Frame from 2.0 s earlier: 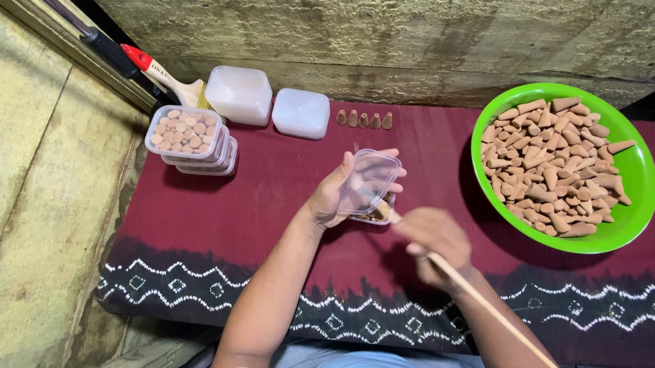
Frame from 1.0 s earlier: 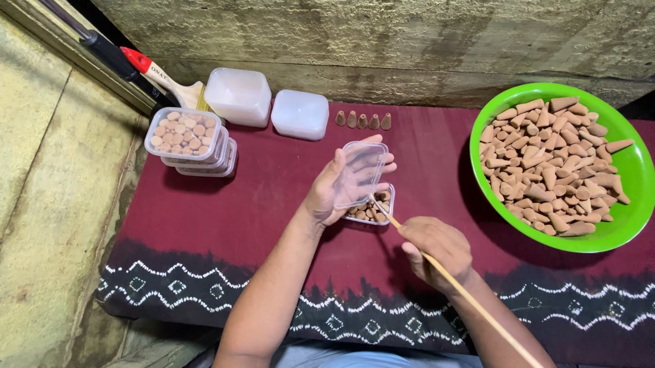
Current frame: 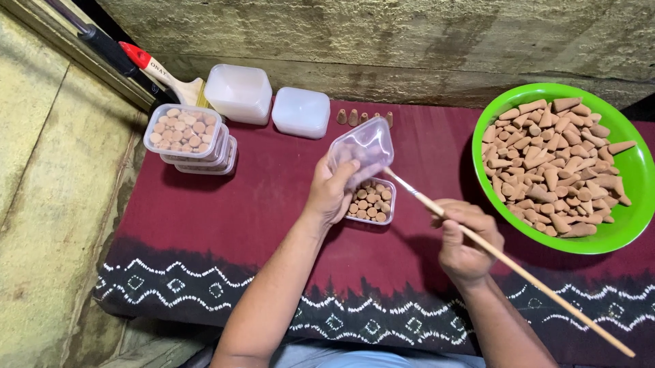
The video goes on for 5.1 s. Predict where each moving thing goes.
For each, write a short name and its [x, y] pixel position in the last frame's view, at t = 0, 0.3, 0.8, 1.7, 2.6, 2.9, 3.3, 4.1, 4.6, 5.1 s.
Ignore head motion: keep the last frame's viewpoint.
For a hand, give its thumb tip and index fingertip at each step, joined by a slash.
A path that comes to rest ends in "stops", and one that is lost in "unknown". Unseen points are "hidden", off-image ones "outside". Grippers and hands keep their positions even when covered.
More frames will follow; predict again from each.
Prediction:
clear plastic container lid: [361, 151] [373, 166] [399, 179] [378, 180] [398, 190] [396, 190] [389, 195] [384, 192] [379, 185] [371, 182]
long thin wooden paintbrush: [499, 256] [475, 260] [457, 266] [490, 259] [470, 266] [466, 268] [476, 267] [496, 233] [479, 283] [510, 278]
left hand: [362, 164]/[348, 176] [369, 177]/[370, 151] [369, 166]/[386, 137] [345, 157]/[384, 134] [376, 189]/[399, 143] [373, 187]/[399, 146] [369, 187]/[407, 155] [362, 182]/[405, 157] [364, 184]/[401, 152] [350, 173]/[387, 140]
right hand: [445, 219]/[446, 216] [430, 215]/[431, 208] [417, 223]/[418, 213] [430, 231]/[426, 224] [437, 225]/[437, 216] [432, 232]/[431, 220] [434, 241]/[428, 227] [437, 221]/[422, 218] [414, 234]/[409, 226] [438, 238]/[429, 230]

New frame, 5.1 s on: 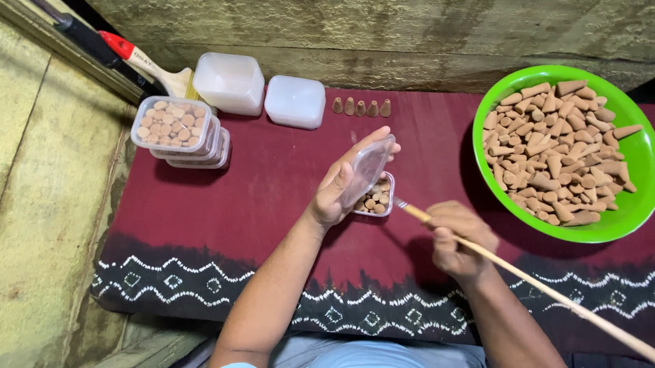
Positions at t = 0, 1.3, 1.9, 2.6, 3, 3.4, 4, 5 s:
clear plastic container lid: [366, 172] [370, 176] [369, 178] [370, 178] [371, 178] [371, 178] [372, 180] [379, 184]
long thin wooden paintbrush: [512, 269] [492, 269] [479, 255] [471, 259] [469, 269] [473, 272] [475, 268] [494, 278]
left hand: [345, 162]/[383, 127] [350, 149]/[393, 135] [354, 152]/[396, 142] [353, 146]/[399, 143] [352, 148]/[399, 144] [351, 143]/[399, 141] [348, 146]/[401, 147] [365, 156]/[407, 153]
right hand: [438, 229]/[428, 220] [430, 226]/[424, 221] [444, 227]/[433, 214] [435, 228]/[427, 211] [422, 236]/[413, 219] [412, 239]/[404, 226] [432, 243]/[422, 226] [418, 249]/[400, 238]

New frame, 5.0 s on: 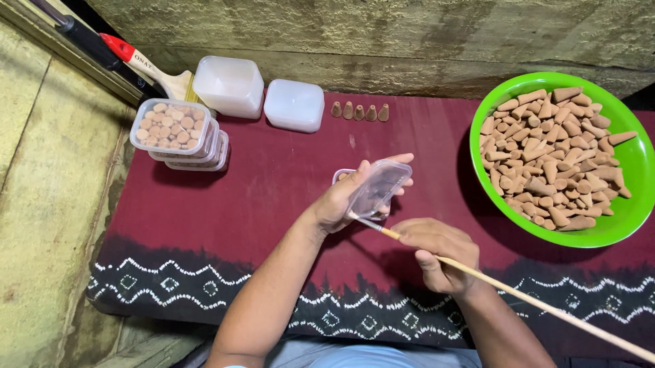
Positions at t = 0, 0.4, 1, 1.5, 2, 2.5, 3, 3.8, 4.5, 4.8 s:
clear plastic container lid: [379, 188] [377, 189] [378, 186] [377, 188] [372, 186] [369, 177] [384, 188] [376, 182] [381, 191] [379, 188]
long thin wooden paintbrush: [493, 283] [486, 289] [495, 275] [500, 210] [507, 235] [490, 255] [470, 263] [496, 214] [491, 263] [509, 258]
left hand: [365, 161]/[407, 158] [365, 162]/[407, 160] [364, 171]/[406, 158] [354, 163]/[406, 155] [344, 164]/[398, 147] [340, 151]/[385, 133] [365, 167]/[397, 140] [351, 159]/[391, 137] [367, 166]/[410, 157] [362, 162]/[404, 152]
right hand: [418, 254]/[400, 242] [405, 256]/[389, 244] [436, 237]/[422, 225] [444, 206]/[427, 209] [454, 216]/[445, 218] [445, 221]/[441, 209] [428, 215]/[426, 198] [451, 215]/[423, 217] [440, 233]/[426, 218] [453, 230]/[432, 223]

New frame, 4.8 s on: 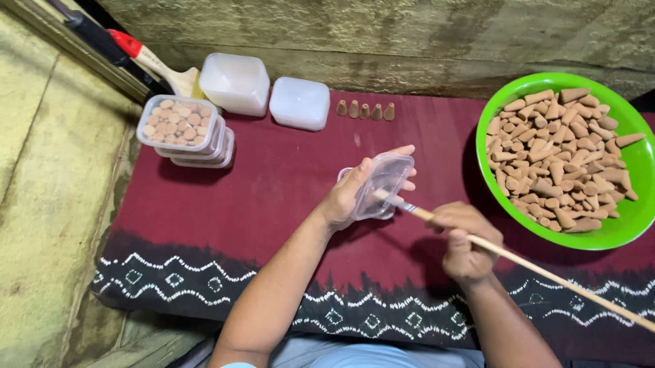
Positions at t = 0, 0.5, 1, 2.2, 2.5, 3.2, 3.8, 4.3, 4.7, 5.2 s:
clear plastic container lid: [382, 186] [358, 156] [352, 149] [365, 153] [392, 168] [392, 165] [380, 173] [377, 172] [377, 172] [384, 176]
long thin wooden paintbrush: [511, 257] [457, 206] [453, 203] [451, 215] [446, 232] [408, 235] [480, 241] [471, 259] [515, 210] [487, 206]
left hand: [366, 160]/[407, 151] [323, 125]/[374, 112] [341, 131]/[364, 100] [354, 141]/[353, 111] [384, 158]/[380, 122] [395, 177]/[389, 131] [358, 158]/[393, 132] [359, 160]/[390, 130] [354, 159]/[391, 132] [357, 159]/[395, 132]
right hand: [455, 228]/[434, 221] [453, 174]/[443, 164] [447, 167]/[436, 159] [439, 183]/[432, 168] [419, 201]/[430, 175] [385, 214]/[387, 205] [446, 199]/[446, 189] [424, 215]/[421, 204] [442, 198]/[426, 201] [427, 200]/[412, 197]

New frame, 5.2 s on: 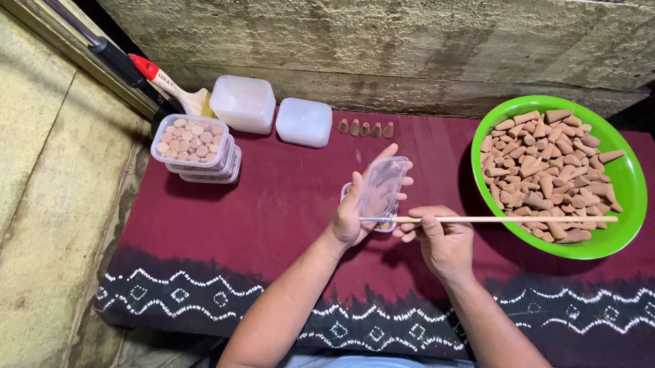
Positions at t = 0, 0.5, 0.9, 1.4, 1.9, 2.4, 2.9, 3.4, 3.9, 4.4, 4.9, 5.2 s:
clear plastic container lid: [382, 190] [392, 198] [390, 195] [387, 193] [380, 187] [378, 185] stops
long thin wooden paintbrush: [483, 219] [489, 265] [489, 272] [499, 267] [515, 270] [494, 266] [491, 268] [483, 276] [467, 277] [475, 277] [487, 277] [501, 277]
left hand: [356, 173]/[392, 148] [379, 183]/[408, 157] [375, 177]/[404, 152] [368, 175]/[400, 151] [356, 166]/[394, 144] [353, 163]/[393, 143] [355, 165]/[395, 146] [351, 162]/[390, 144] [350, 162]/[388, 143] [347, 161]/[388, 141] [352, 164]/[393, 144] [347, 162]/[388, 143]
right hand: [424, 214]/[410, 210] [436, 217]/[435, 209] [439, 217]/[435, 208] [448, 218]/[441, 207] [454, 223]/[441, 212] [449, 225]/[439, 209] [440, 226]/[434, 215] [424, 242]/[414, 231] [424, 234]/[419, 223] [427, 239]/[419, 226] [433, 224]/[428, 212] [434, 232]/[425, 223]

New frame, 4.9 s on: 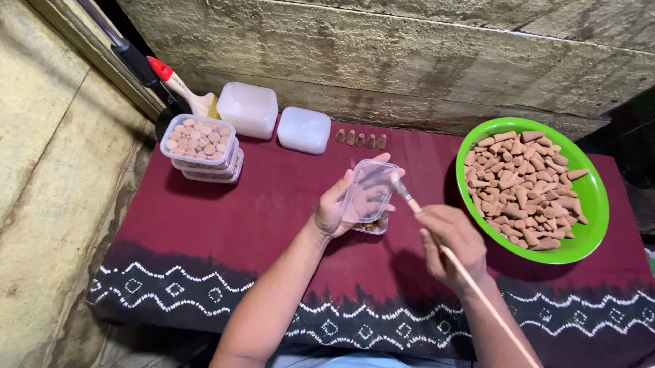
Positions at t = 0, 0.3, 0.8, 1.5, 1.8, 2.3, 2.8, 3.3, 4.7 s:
long thin wooden paintbrush: [470, 280] [482, 279] [481, 277] [467, 284] [474, 275] [475, 268] [468, 276] [463, 280] [481, 283]
right hand: [421, 229]/[416, 218] [422, 237]/[413, 228] [424, 237]/[417, 228] [411, 238]/[405, 228] [422, 234]/[416, 224] [429, 225]/[424, 211] [416, 226]/[409, 212] [404, 233]/[397, 223] [404, 237]/[393, 226]

